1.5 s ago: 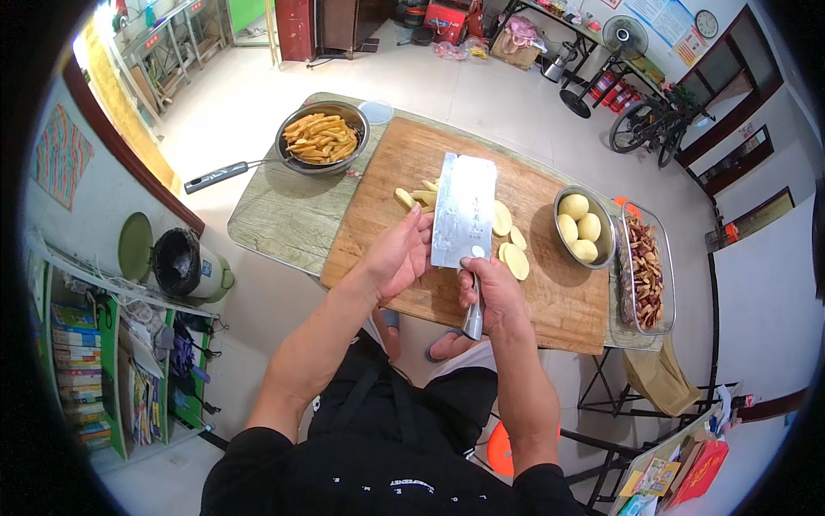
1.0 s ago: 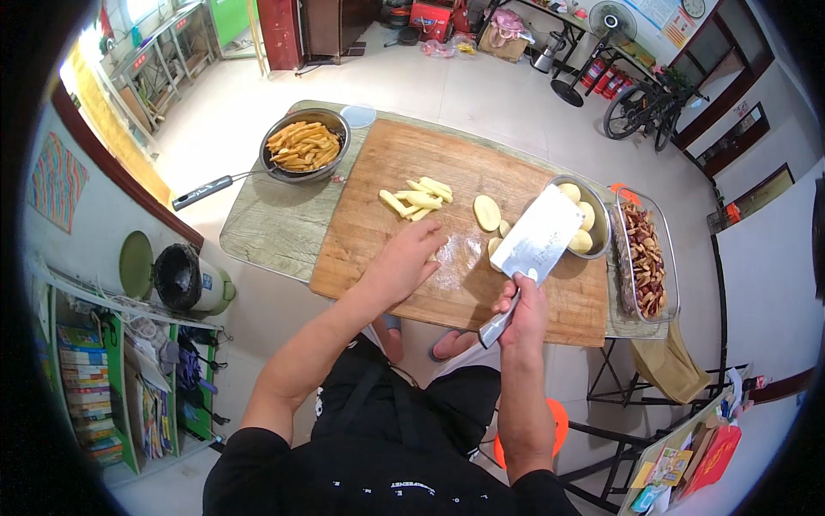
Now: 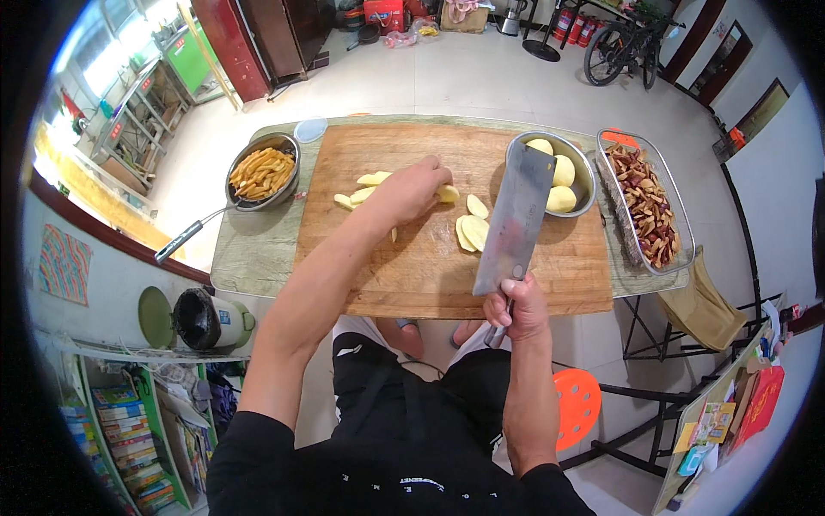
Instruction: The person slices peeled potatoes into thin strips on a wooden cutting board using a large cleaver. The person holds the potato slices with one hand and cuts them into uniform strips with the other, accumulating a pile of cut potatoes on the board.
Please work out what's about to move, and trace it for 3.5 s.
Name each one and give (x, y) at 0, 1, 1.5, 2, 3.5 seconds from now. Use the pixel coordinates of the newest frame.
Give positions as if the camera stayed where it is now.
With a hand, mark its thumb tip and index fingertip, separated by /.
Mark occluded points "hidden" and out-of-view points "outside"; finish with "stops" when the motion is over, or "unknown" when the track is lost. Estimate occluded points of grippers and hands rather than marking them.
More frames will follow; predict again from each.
large steel cleaver: (514, 227) (412, 213) (386, 235) (383, 238) (386, 231)
oval potato slice: (445, 193) (370, 264) (375, 262) (373, 262) (365, 266)
left hand: (436, 200)/(449, 184) (378, 289)/(379, 263) (376, 286)/(386, 266) (376, 282)/(384, 265) (375, 286)/(378, 271)
right hand: (503, 282)/(500, 285) (453, 254)/(457, 251) (436, 260)/(446, 256) (438, 258)/(448, 254) (431, 262)/(443, 258)

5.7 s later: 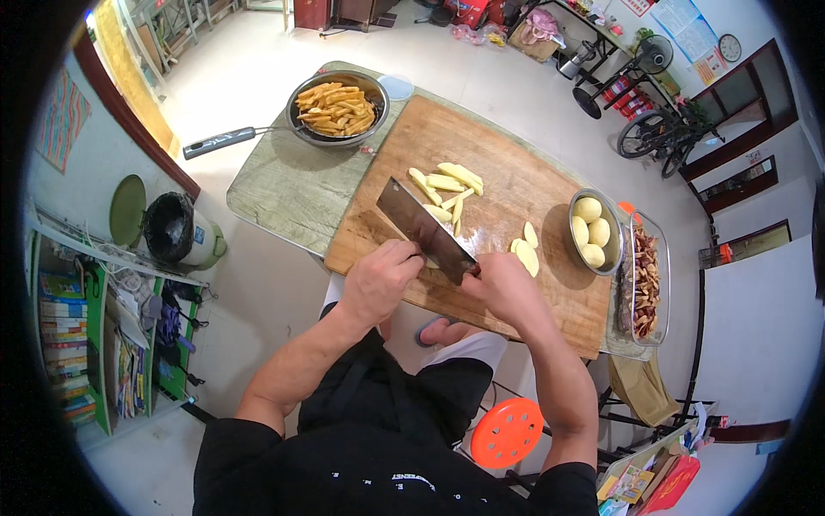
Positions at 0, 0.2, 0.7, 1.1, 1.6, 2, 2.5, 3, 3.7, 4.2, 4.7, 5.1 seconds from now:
large steel cleaver: (428, 232) (464, 203) (497, 198) (572, 241) (577, 265) (581, 274) (555, 248) (516, 244) (559, 260) (562, 261) (510, 260) (503, 268)
oval potato slice: (429, 262) (435, 230) (447, 232) (447, 232) (447, 232) (447, 232) (447, 232) (447, 232) (463, 213) hidden hidden hidden
large oval potato slice: (527, 258) (527, 258) (527, 258) (527, 258) (535, 259) (523, 220) (455, 209) (411, 264) (411, 257) stops
thick potato slice: (514, 248) (514, 248) (514, 248) (514, 248) (510, 240) (507, 234) (483, 251) (483, 251) (483, 251) (496, 258) (477, 267) (480, 272)
left hand: (412, 273)/(421, 260) (427, 247)/(429, 237) (439, 196)/(450, 195) (495, 251)/(494, 232) (517, 263)/(527, 247) (510, 220)/(508, 218) (444, 206)/(452, 202) (404, 257)/(411, 240) (446, 224)/(446, 199) (486, 262)/(488, 251) (462, 284)/(475, 270) (461, 283)/(468, 276)
right hand: (469, 276)/(481, 279) (482, 249)/(487, 261) (497, 237)/(498, 245) (557, 274)/(552, 277) (559, 293)/(556, 296) (556, 293)/(552, 295) (534, 282)/(530, 284) (507, 283)/(506, 289) (541, 284)/(538, 285) (540, 288)/(535, 291) (534, 309)/(538, 312) (535, 313)/(541, 317)

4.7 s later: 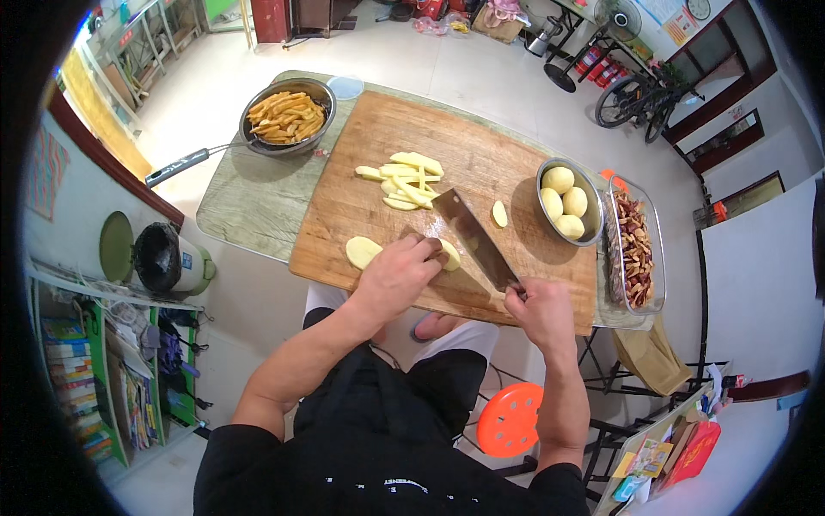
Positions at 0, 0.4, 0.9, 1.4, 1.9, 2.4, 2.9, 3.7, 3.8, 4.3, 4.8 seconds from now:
large steel cleaver: (478, 243) (472, 252) (473, 258) (471, 259) (475, 249) (461, 250) (465, 249) (465, 243) (461, 247) (463, 240) (462, 249)
thick potato slice: (446, 254) (450, 259) (452, 264) stops

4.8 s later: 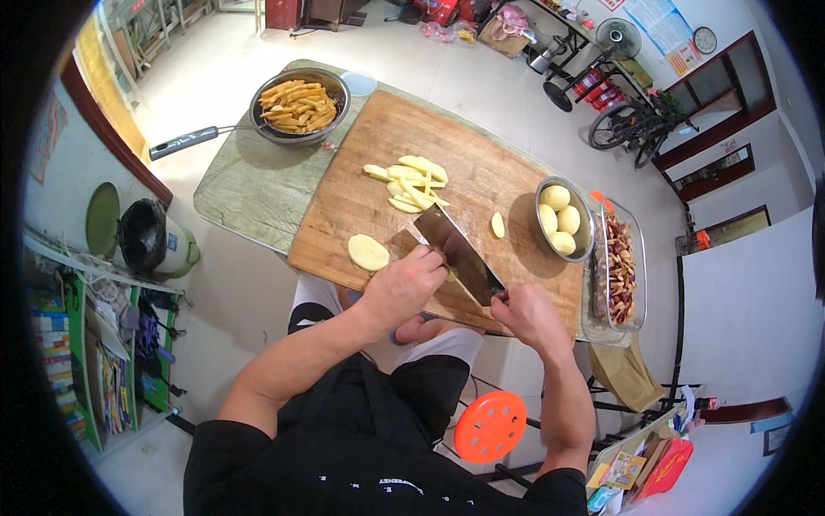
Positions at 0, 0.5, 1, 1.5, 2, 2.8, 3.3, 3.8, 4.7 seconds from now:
large steel cleaver: (460, 255) (467, 249) (459, 257) (461, 251) (455, 255) (454, 256) (461, 249) (450, 258) (491, 243)

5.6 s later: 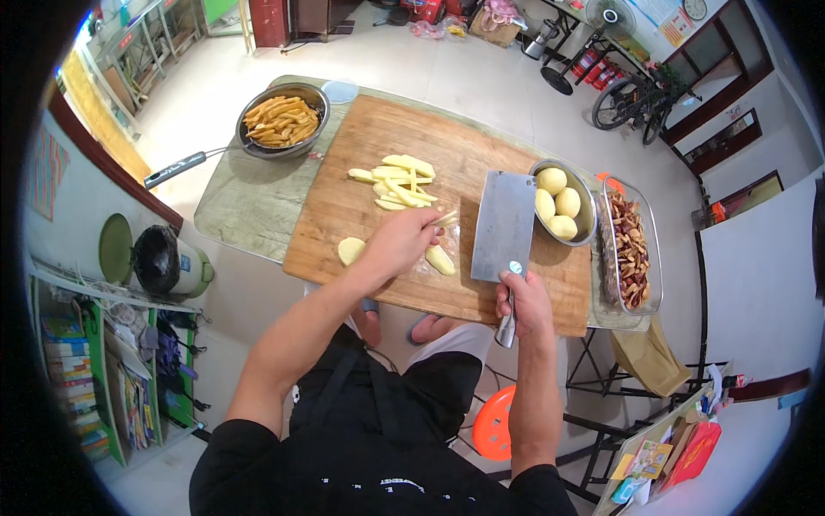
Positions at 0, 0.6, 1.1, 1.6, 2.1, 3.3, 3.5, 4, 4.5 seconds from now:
large steel cleaver: (504, 235) (510, 234) (499, 236) (450, 253) (500, 249) (508, 246) (493, 245) (466, 256) (464, 262)
thick potato slice: (440, 259) (439, 263) (420, 250) (403, 222) (427, 236) hidden hidden hidden hidden
bunch of thin potato strips: (446, 219) (441, 238) stops
left hand: (436, 232)/(442, 224) (430, 269)/(436, 254) (421, 259)/(417, 246) (403, 230)/(408, 220) (432, 247)/(433, 239) (436, 269)/(435, 262) (428, 275)/(428, 267) (429, 282)/(435, 273) (431, 283)/(430, 281)
right hand: (503, 271)/(503, 278) (504, 270)/(505, 279) (497, 276)/(498, 285) (469, 294)/(473, 307) (508, 286)/(509, 295) (513, 289)/(513, 304) (515, 293)/(519, 307) (507, 298)/(512, 298) (504, 306)/(511, 307)

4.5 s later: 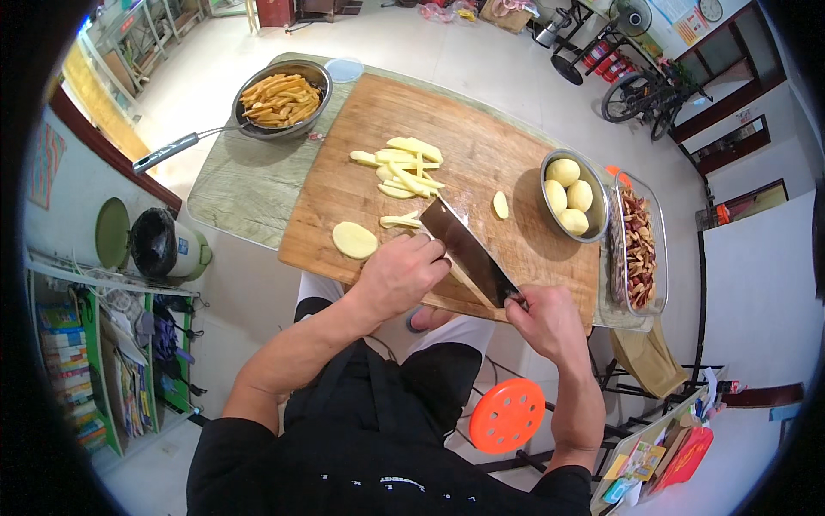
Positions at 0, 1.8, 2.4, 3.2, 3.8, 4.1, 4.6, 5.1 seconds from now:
large steel cleaver: (470, 254) (489, 228) (505, 223) (523, 220) (530, 222) (532, 222) (538, 223) (546, 224)
bunch of thin potato strips: (447, 228) (447, 228) (447, 228) (445, 228) (454, 234) (450, 233) (463, 244) (493, 250)
left hand: (435, 276)/(434, 273) (413, 240)/(411, 208) (389, 230)/(394, 208) (426, 223)/(430, 209) (448, 219)/(450, 218) (446, 215)/(444, 220) (465, 262)/(464, 217) (493, 220)/(507, 206)
right hand: (511, 303)/(517, 304) (501, 271)/(503, 279) (509, 266)/(508, 270) (521, 263)/(520, 264) (527, 265)/(523, 268) (528, 266)/(524, 268) (531, 268)/(526, 267) (537, 271)/(531, 265)

